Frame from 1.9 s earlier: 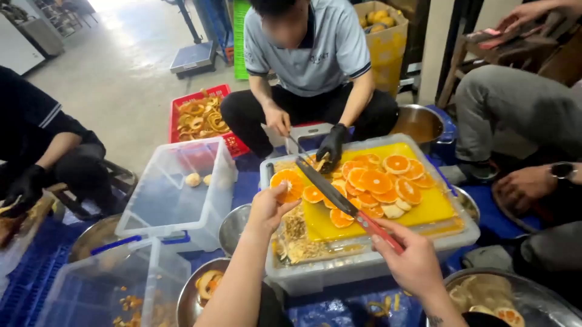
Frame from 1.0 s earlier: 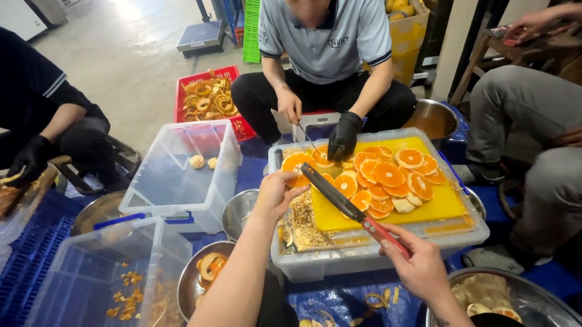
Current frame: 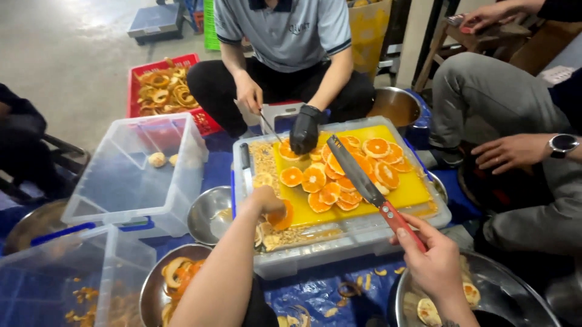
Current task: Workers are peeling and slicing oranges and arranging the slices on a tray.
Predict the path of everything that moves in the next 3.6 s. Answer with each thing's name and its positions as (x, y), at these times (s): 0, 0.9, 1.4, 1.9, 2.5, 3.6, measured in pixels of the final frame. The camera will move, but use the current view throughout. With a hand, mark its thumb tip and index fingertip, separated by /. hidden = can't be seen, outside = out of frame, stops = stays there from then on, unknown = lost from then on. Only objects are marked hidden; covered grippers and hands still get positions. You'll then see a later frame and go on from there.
red-handled knife: (376, 198) (406, 223) (400, 221) (393, 197) (326, 247) (314, 230)
round orange slice: (279, 214) (296, 177) (295, 176) (289, 176) stops
left hand: (278, 214)/(274, 208) (315, 182)/(308, 189) (315, 185)/(305, 180) (296, 198)/(290, 189) (264, 199)/(256, 191) (260, 202)/(261, 192)
right hand: (400, 230)/(398, 217) (432, 250)/(425, 243) (423, 248)/(417, 238) (412, 224)/(409, 211) (340, 270)/(343, 259) (333, 257)/(353, 250)

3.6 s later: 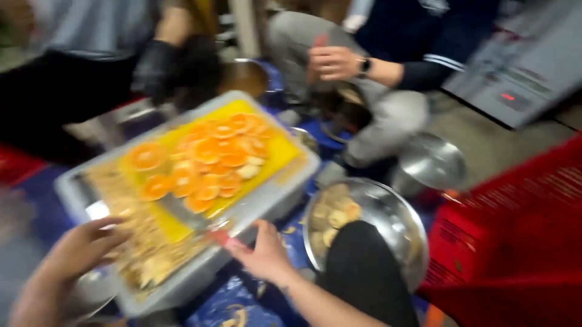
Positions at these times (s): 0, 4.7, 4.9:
red-handled knife: (206, 230) (188, 243) (188, 243)
peeled whole orange: hidden (137, 193) (111, 202)
left hand: (130, 233)/(129, 221) (144, 206)/(135, 172) (114, 212)/(104, 185)

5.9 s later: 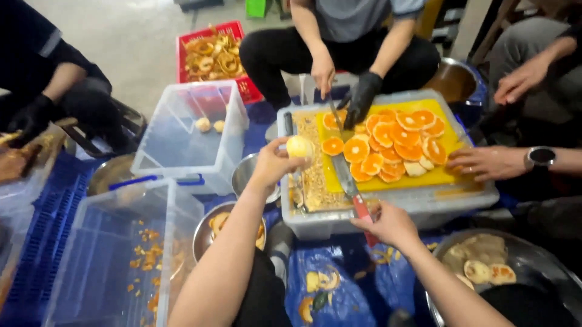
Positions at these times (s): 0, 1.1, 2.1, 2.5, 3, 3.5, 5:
red-handled knife: (353, 195) (361, 201) (363, 192) (407, 182) (374, 204) (374, 183) hidden
round orange slice: (333, 146) (333, 146) (342, 140) (386, 122) hidden hidden hidden
peeled whole orange: (299, 149) (296, 132) (295, 135) (298, 136) (300, 138) (299, 140) (293, 142)
left hand: (309, 163)/(295, 138) (310, 142)/(293, 124) (309, 145)/(289, 126) (310, 148)/(292, 128) (313, 149)/(295, 128) (311, 151)/(293, 132) (305, 154)/(287, 134)
right hand: (353, 223)/(372, 216) (373, 222)/(366, 221) (370, 213)/(366, 213) (414, 207)/(410, 214) (386, 230)/(384, 226) (386, 205)/(381, 189) unknown

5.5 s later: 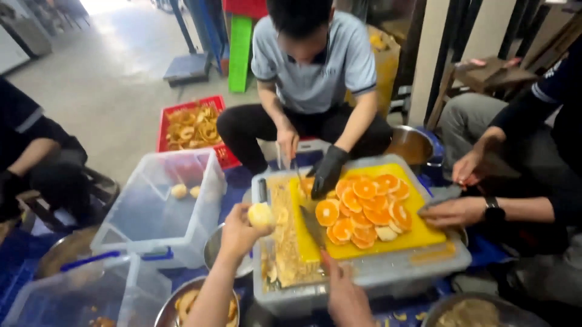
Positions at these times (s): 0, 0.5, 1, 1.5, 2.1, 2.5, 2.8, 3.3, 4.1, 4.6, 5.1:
red-handled knife: (321, 247) (329, 273) (325, 293) (351, 282) (351, 282) (339, 279) (337, 281) (332, 259) (337, 265) (330, 272) (329, 285)
peeled whole orange: (261, 216) (256, 217) (284, 215) (306, 238) stops
left hand: (272, 229)/(254, 208) (268, 229)/(250, 208) (295, 225)/(280, 205) (318, 248)/(305, 226) (314, 246)/(309, 232) (315, 246)/(309, 231) stops
right hand: (339, 292)/(326, 253) outside/(337, 283) outside/(343, 299) (373, 325)/(367, 287) outside/(367, 294) outside/(357, 293) outside/(353, 300) (342, 304)/(337, 264) (349, 317)/(349, 272) (349, 326)/(345, 289) (360, 310)/(339, 296)

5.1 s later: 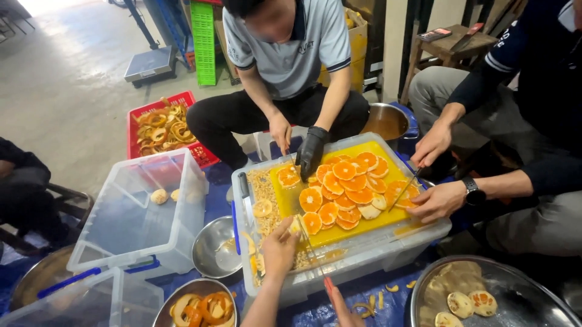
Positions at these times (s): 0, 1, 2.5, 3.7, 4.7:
red-handled knife: (320, 269) (311, 250) (320, 241) (314, 246) (317, 258)
left hand: (299, 231)/(292, 216) (296, 231)/(291, 216) (287, 239)/(284, 220) (300, 238)/(294, 219) (296, 234)/(290, 219)
right hand: (352, 288)/(330, 279) (326, 295)/(317, 252) (336, 279)/(326, 244) (335, 289)/(332, 254) (332, 304)/(325, 262)

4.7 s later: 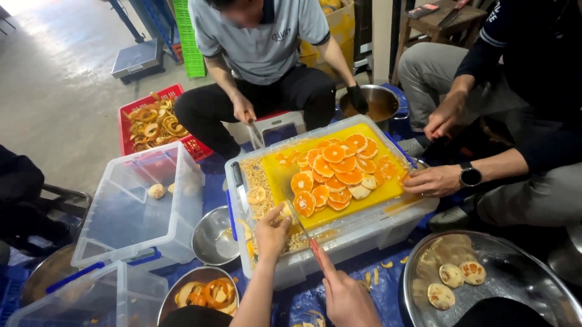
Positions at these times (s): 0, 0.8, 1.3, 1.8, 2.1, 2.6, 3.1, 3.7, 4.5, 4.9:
right hand: (324, 280)/(316, 241) (319, 275)/(309, 234) (328, 285)/(308, 238) (324, 281)/(316, 240) (326, 285)/(315, 243) (327, 290)/(322, 251) (327, 290)/(324, 251) (319, 285)/(313, 244) (315, 284)/(307, 239) (321, 292)/(304, 245)

